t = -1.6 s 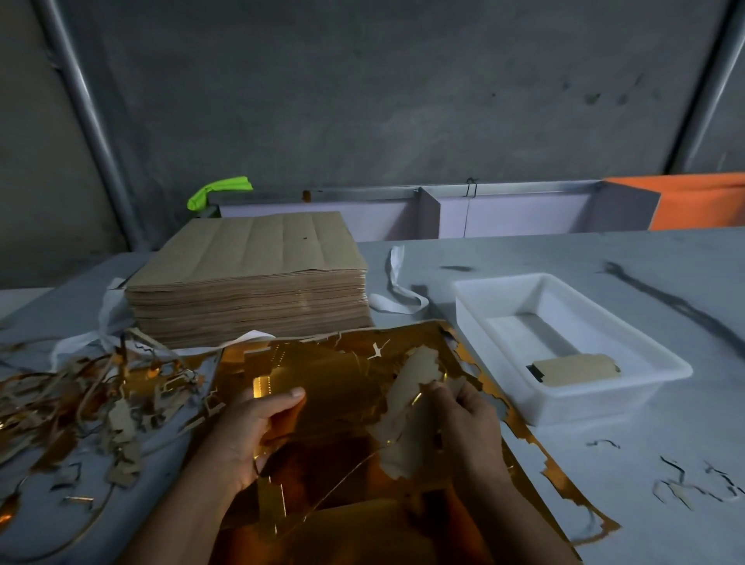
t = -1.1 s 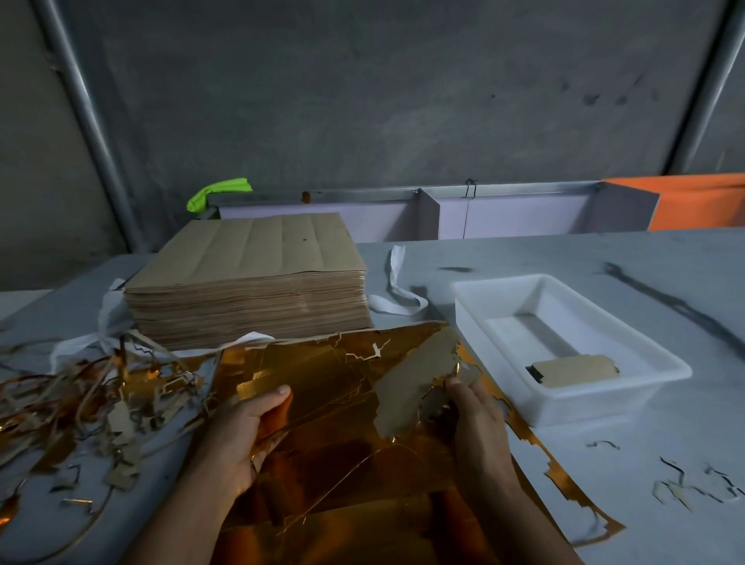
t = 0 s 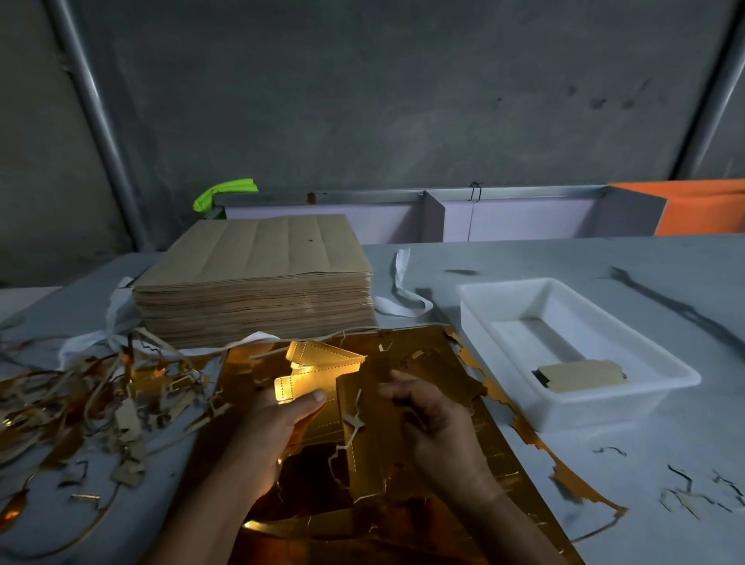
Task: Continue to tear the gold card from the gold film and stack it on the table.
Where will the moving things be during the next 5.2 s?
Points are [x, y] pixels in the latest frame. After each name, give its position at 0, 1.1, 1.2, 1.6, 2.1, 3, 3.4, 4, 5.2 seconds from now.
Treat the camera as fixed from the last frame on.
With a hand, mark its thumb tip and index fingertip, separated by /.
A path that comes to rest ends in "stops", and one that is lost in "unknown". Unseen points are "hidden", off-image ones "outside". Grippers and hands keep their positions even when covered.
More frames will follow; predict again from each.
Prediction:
bunch of gold die-cut cards: [332, 396] [322, 374] [321, 374] [310, 371] [295, 363] [329, 381] [323, 376] [327, 375] [348, 366]
left hand: [326, 388]/[303, 381] [309, 367]/[276, 368] [304, 366]/[268, 368] [289, 367]/[262, 373] [275, 366]/[252, 371] [315, 373]/[281, 367] [306, 369]/[280, 370] [309, 374]/[285, 364] [314, 385]/[309, 365]
right hand: [394, 419]/[377, 393] [370, 418]/[368, 429] [372, 422]/[371, 445] [401, 427]/[394, 440] [414, 425]/[410, 443] [398, 384]/[391, 387] [451, 379]/[450, 379] [444, 384]/[442, 383] [351, 411]/[346, 417]

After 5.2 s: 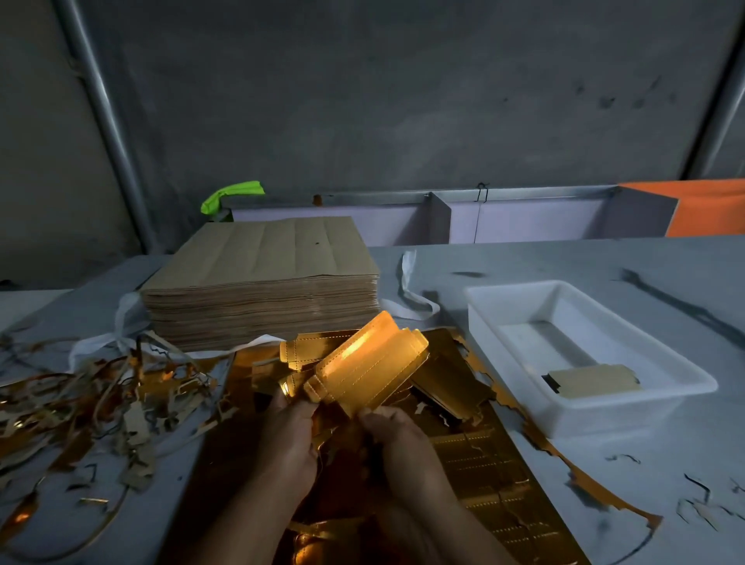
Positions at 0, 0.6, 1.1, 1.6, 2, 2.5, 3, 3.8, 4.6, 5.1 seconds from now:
bunch of gold die-cut cards: [355, 370] [358, 383] [364, 395] [373, 415] [375, 416] [378, 404] [379, 402] [335, 409] [359, 396] [364, 394]
left hand: [321, 389]/[316, 369] [346, 391]/[331, 386] [347, 396]/[333, 388] [309, 385]/[314, 390] [297, 390]/[311, 393] [292, 395]/[307, 403] [295, 398]/[307, 404] [268, 353]/[294, 356] [346, 397]/[332, 353] [343, 401]/[341, 367]
right hand: [358, 416]/[353, 422] [338, 417]/[326, 433] [369, 408]/[361, 417] [369, 419]/[378, 419] [372, 418]/[382, 426] [379, 413]/[385, 418] [380, 413]/[384, 411] [347, 416]/[349, 422] [368, 400]/[365, 398] [358, 391]/[350, 395]

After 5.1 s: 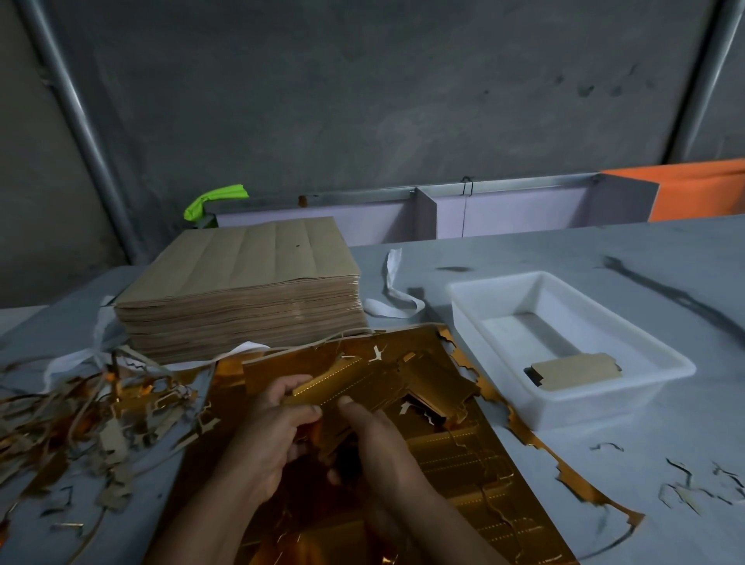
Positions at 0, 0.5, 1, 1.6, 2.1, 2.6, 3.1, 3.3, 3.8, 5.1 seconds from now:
bunch of gold die-cut cards: [343, 398] [355, 399] [352, 408] [351, 359] [347, 354] [358, 347] [435, 357] [446, 364] [447, 368] [436, 377]
left hand: [322, 407]/[320, 373] [334, 409]/[335, 367] [333, 400]/[340, 389] [335, 373]/[335, 358] [336, 371]/[330, 355] [353, 363]/[342, 352] [430, 367]/[427, 360] [440, 372]/[436, 367] [440, 383]/[435, 382] [276, 427]/[268, 421]
right hand: [336, 397]/[329, 401] [372, 392]/[367, 386] [358, 412]/[355, 388] [394, 392]/[374, 399] [389, 407]/[374, 395] [392, 426]/[374, 423] [418, 426]/[399, 424] [423, 424]/[406, 419] [417, 427]/[401, 423] [341, 432]/[343, 412]

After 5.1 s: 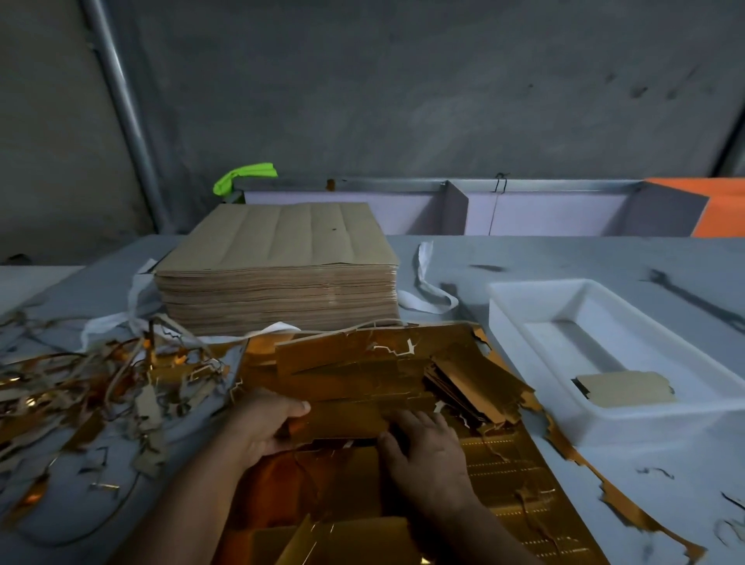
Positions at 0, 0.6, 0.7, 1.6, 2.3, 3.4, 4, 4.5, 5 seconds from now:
set of perforated gold cards: [340, 408] [346, 403] [341, 422] [352, 431] [364, 435] [337, 390] [338, 405] stops
left hand: [309, 411]/[299, 404] [310, 402]/[317, 387] [316, 397]/[321, 391] [296, 377]/[304, 400] [305, 384]/[303, 385] [295, 391]/[307, 384] [293, 360]/[295, 384] stops
right hand: [377, 425]/[377, 403] [388, 387]/[384, 407] [384, 412]/[383, 422] [399, 416]/[394, 434] [403, 418]/[403, 437] [377, 380]/[378, 384] [374, 393]/[369, 383] [370, 387]/[366, 396] [374, 388]/[372, 397]

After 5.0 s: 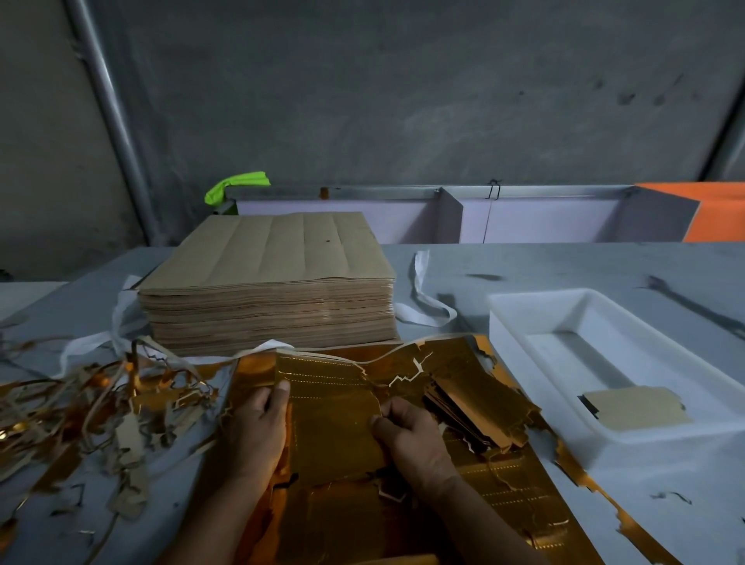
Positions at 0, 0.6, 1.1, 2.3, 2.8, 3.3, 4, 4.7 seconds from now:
set of perforated gold cards: [333, 433] [333, 435] [331, 436] [365, 399] [330, 411] [336, 402] [336, 421] [356, 455]
left hand: [283, 381]/[288, 411] [283, 380]/[288, 413] [276, 379]/[284, 411] [263, 375]/[281, 391] [265, 389]/[287, 393] [277, 376]/[294, 392] [276, 380]/[292, 395] [266, 377]/[281, 395]
right hand: [372, 413]/[370, 423] [366, 411]/[369, 426] [367, 412]/[371, 429] [399, 398]/[393, 407] [363, 394]/[369, 408] [376, 387]/[373, 398] [378, 405]/[379, 385] [391, 424]/[378, 406]

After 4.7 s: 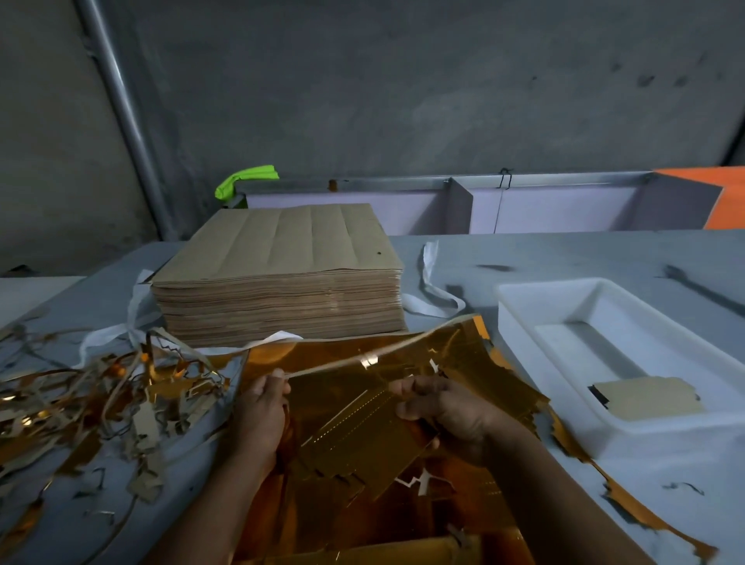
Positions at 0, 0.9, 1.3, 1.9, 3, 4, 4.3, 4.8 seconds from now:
bunch of gold die-cut cards: [494, 379] [494, 379] [494, 379] [494, 379] [478, 380] [449, 408] stops
stack of gold cards: [494, 388] [494, 388] [494, 388] [494, 388] [474, 389] [446, 421] [443, 422] [449, 423]
set of perforated gold cards: [363, 443] [398, 390] [361, 414] [394, 393] [370, 340] [351, 343] [354, 346] [364, 343]
left hand: [275, 366]/[290, 384] [320, 320]/[315, 313] [344, 351]/[350, 352] [379, 366]/[367, 361] [362, 349]/[347, 339] [342, 354]/[333, 346] [344, 354]/[329, 343] [348, 350]/[333, 337]
right hand: [397, 412]/[384, 395] [438, 385]/[437, 395] [401, 411]/[396, 410] [436, 405]/[427, 404] [449, 398]/[482, 366] [444, 441]/[435, 398] [441, 455]/[431, 407] [490, 394]/[473, 378]

